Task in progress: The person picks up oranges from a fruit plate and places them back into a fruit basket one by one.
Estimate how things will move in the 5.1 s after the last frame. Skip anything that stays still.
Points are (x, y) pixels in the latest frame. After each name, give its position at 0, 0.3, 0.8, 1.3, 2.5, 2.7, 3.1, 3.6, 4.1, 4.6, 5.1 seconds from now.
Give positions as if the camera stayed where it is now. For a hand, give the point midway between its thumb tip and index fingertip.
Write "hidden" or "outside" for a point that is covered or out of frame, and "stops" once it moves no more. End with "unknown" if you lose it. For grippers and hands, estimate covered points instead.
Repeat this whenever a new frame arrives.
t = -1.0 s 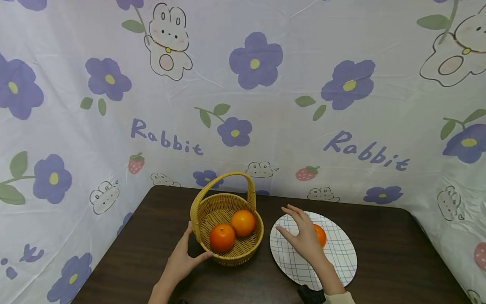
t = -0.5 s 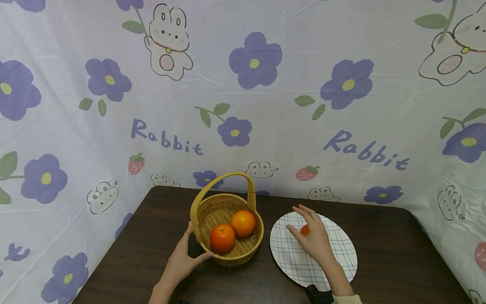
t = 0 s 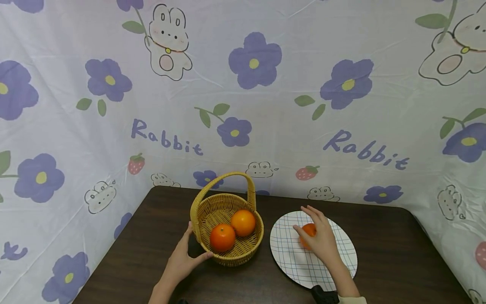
orange: (312, 236) (312, 236) (312, 236) (312, 236) (312, 237) (312, 237) (311, 236) (308, 232) (304, 228) (297, 224) (289, 221)
right hand: (296, 212) (300, 213) (305, 215) (307, 218) (306, 224) (307, 224) (306, 223) (304, 221) (299, 217) (293, 213) (285, 211)

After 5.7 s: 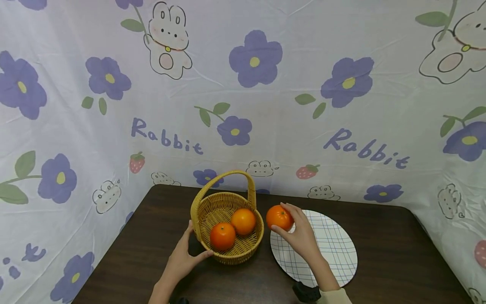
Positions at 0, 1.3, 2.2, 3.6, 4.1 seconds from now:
orange: (279, 219) (256, 225) (245, 229) (243, 235) (243, 235)
right hand: (276, 209) (253, 216) (244, 220) (242, 225) (242, 225)

